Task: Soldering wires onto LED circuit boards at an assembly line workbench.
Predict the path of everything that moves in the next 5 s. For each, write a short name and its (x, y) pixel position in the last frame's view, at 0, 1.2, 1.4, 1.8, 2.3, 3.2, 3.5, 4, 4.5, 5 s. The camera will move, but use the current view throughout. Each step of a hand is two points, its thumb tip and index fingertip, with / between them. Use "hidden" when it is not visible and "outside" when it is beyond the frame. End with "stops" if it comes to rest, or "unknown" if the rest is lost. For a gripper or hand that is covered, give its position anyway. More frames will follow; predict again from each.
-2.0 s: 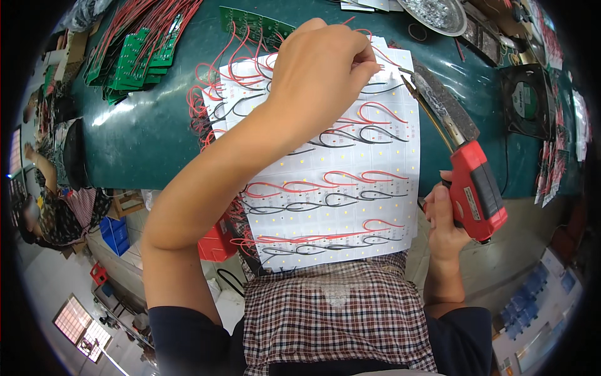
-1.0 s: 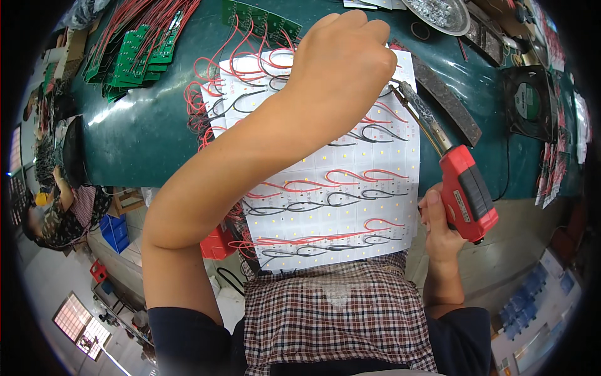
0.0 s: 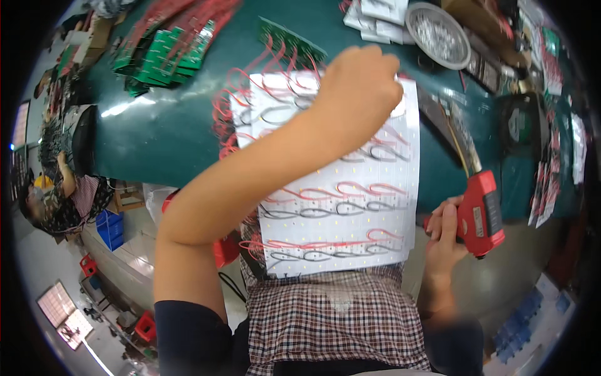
red soldering gun: (480, 196) (510, 170) (515, 176) (515, 185) (504, 191) (486, 200) (447, 197) (449, 222) (458, 209) (459, 204)
white LED panel stack with looped wires: (333, 177) (333, 177) (333, 177) (333, 177) (333, 177) (338, 173) (341, 167) (353, 165) (356, 168) (360, 167)
bunch of green circuit board strips with red wires: (183, 52) (183, 52) (183, 52) (183, 52) (183, 52) (175, 46) (181, 41) (235, 56) (286, 106) (293, 98)
right hand: (445, 207)/(447, 201) (459, 202)/(475, 183) (463, 204)/(487, 189) (461, 216)/(481, 197) (464, 212)/(481, 190) (449, 214)/(459, 202) (411, 218)/(442, 209) (407, 225)/(442, 217) (419, 213)/(451, 209) (421, 212)/(451, 208)

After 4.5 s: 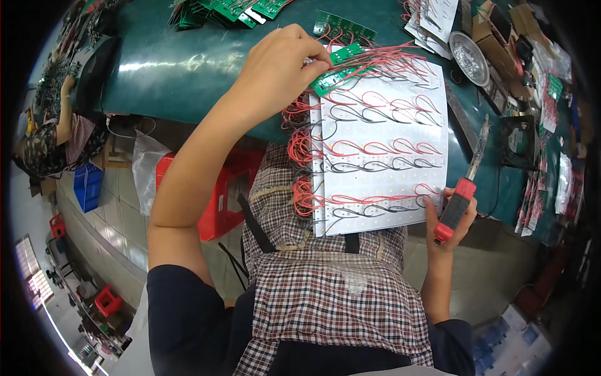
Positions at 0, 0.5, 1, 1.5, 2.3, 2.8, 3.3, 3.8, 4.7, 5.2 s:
red soldering gun: (463, 196) (464, 191) (466, 193) (491, 232) (423, 206) (416, 200) (431, 210) (426, 211) (443, 215) (487, 223)
bunch of green circuit board strips with red wires: (340, 69) (345, 65) (345, 58) (328, 56) (317, 66) (318, 68) (318, 67) (315, 68) stops
left hand: (323, 65)/(320, 59) (328, 69)/(320, 63) (333, 42)/(332, 43) (316, 82)/(310, 74) (320, 109)/(309, 109) (320, 111)/(309, 112) (320, 109)/(311, 109) (321, 117)/(316, 108) (322, 116)/(316, 110) (358, 144)/(361, 131)
right hand: (426, 199)/(458, 194) (428, 198)/(458, 193) (429, 198)/(458, 194) (443, 249)/(468, 215) (383, 227)/(391, 217) (380, 223)/(388, 213) (386, 231)/(393, 222) (387, 233)/(394, 220) (399, 228)/(407, 220) (452, 224)/(460, 206)

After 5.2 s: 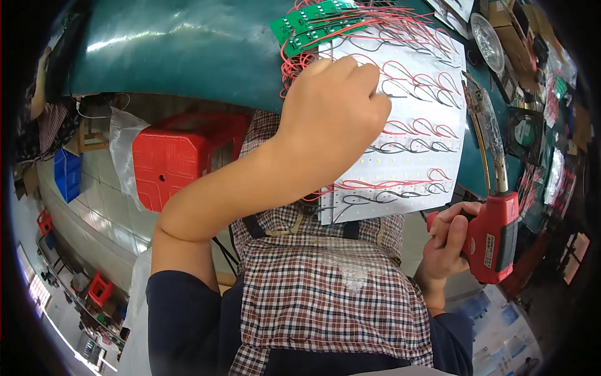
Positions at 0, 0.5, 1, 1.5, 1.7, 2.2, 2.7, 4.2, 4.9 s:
red soldering gun: (496, 220) (496, 216) (492, 212) (479, 210) (451, 200) (455, 200) (460, 198) (440, 181) (446, 186)
bunch of green circuit board strips with red wires: (317, 26) (317, 26) (317, 26) (323, 24) (319, 23) (343, 10) (333, 9) (319, 18) (320, 19)
left hand: (364, 117)/(370, 104) (378, 100)/(377, 82) (359, 127)/(381, 103) (314, 16)/(320, 2) (302, 28)/(313, 12) (336, 10)/(332, 5) (371, 67)/(357, 61) (356, 73)/(340, 71) (358, 76)/(342, 76)
right hand: (461, 216)/(469, 197) (463, 213)/(468, 197) (458, 211)/(467, 195) (446, 212)/(455, 199) (416, 206)/(426, 197) (421, 205)/(429, 199) (415, 208)/(422, 199) (403, 200)/(410, 194) (404, 204)/(412, 197)

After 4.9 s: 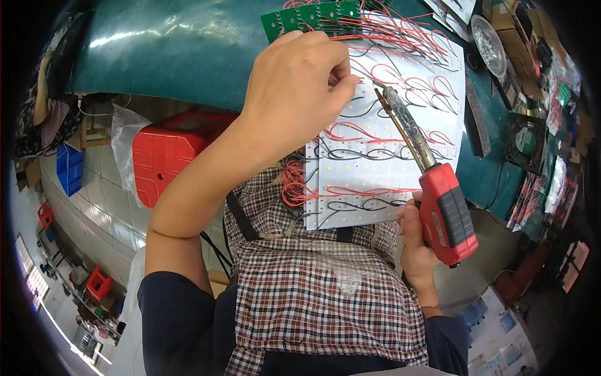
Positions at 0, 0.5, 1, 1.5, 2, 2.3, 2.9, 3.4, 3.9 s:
red soldering gun: (440, 194) (436, 197) (441, 204) (457, 208) (468, 211) (475, 212) (459, 200) (450, 193) (445, 191)
bunch of green circuit board strips with red wires: (311, 22) (312, 21) (314, 22) (333, 20) (321, 27) (341, 22) (323, 18) stops
left hand: (350, 80)/(333, 79) (352, 82)/(339, 78) (353, 85)/(338, 82) (338, 31)/(330, 20) (330, 16)/(320, 7) (346, 5)/outside (387, 77)/(380, 69) (383, 78)/(368, 73) (381, 78)/(369, 75)
right hand: (396, 211)/(406, 204) (395, 215)/(404, 207) (396, 220)/(404, 212) (415, 217)/(419, 215) (428, 214)/(430, 214) (436, 214)/(437, 211) (425, 209)/(432, 200) (417, 206)/(423, 198) (410, 207)/(419, 199)

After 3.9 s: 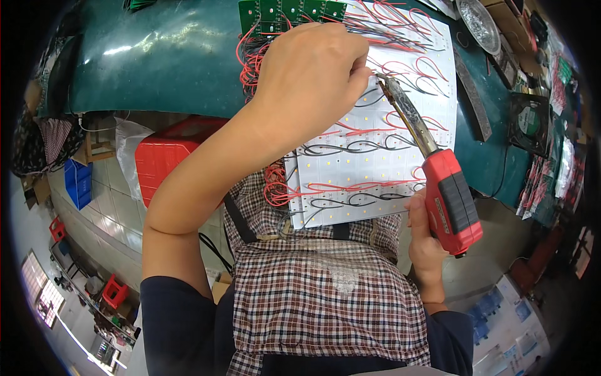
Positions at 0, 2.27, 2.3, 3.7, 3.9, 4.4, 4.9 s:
red soldering gun: (443, 180) (499, 208) (498, 207) (493, 209) (493, 209) (492, 207) (476, 196)
bunch of green circuit board strips with red wires: (292, 14) (283, 15) (283, 15) (284, 34) (284, 33) (316, 21) (289, 8)
left hand: (361, 67)/(346, 65) (388, 125)/(396, 119) (387, 127)/(396, 121) (317, 13)/(312, 9) (326, 19)/(314, 10) outside (389, 62)/(381, 53)
right hand: (406, 200)/(416, 191) (465, 206)/(458, 209) (465, 205)/(458, 208) (461, 209)/(458, 206) (460, 208)/(457, 205) (458, 207)/(458, 205) (443, 204)/(447, 200)

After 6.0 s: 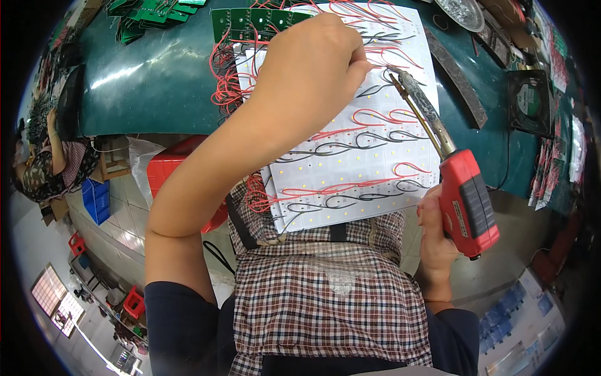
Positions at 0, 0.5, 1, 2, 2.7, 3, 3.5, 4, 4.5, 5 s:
red soldering gun: (461, 183) (448, 175) (454, 176) (457, 178) (455, 182) (453, 182) (463, 187) (492, 190) (505, 195) (500, 193)
left hand: (361, 64)/(348, 57) (359, 66)/(350, 64) (360, 67)/(351, 65) (359, 67)/(350, 64) (368, 75)/(358, 72) (371, 76)/(359, 75) (370, 77)/(358, 75) (368, 75)/(362, 67) (387, 121)/(396, 111) (364, 110)/(383, 92)
right hand: (423, 199)/(428, 196) (413, 194)/(423, 185) (415, 195)/(423, 188) (422, 194)/(432, 182) (422, 198)/(431, 183) (423, 198)/(433, 184) (423, 200)/(429, 193) (454, 195)/(460, 185) (471, 197)/(475, 185) (466, 195)/(472, 183)

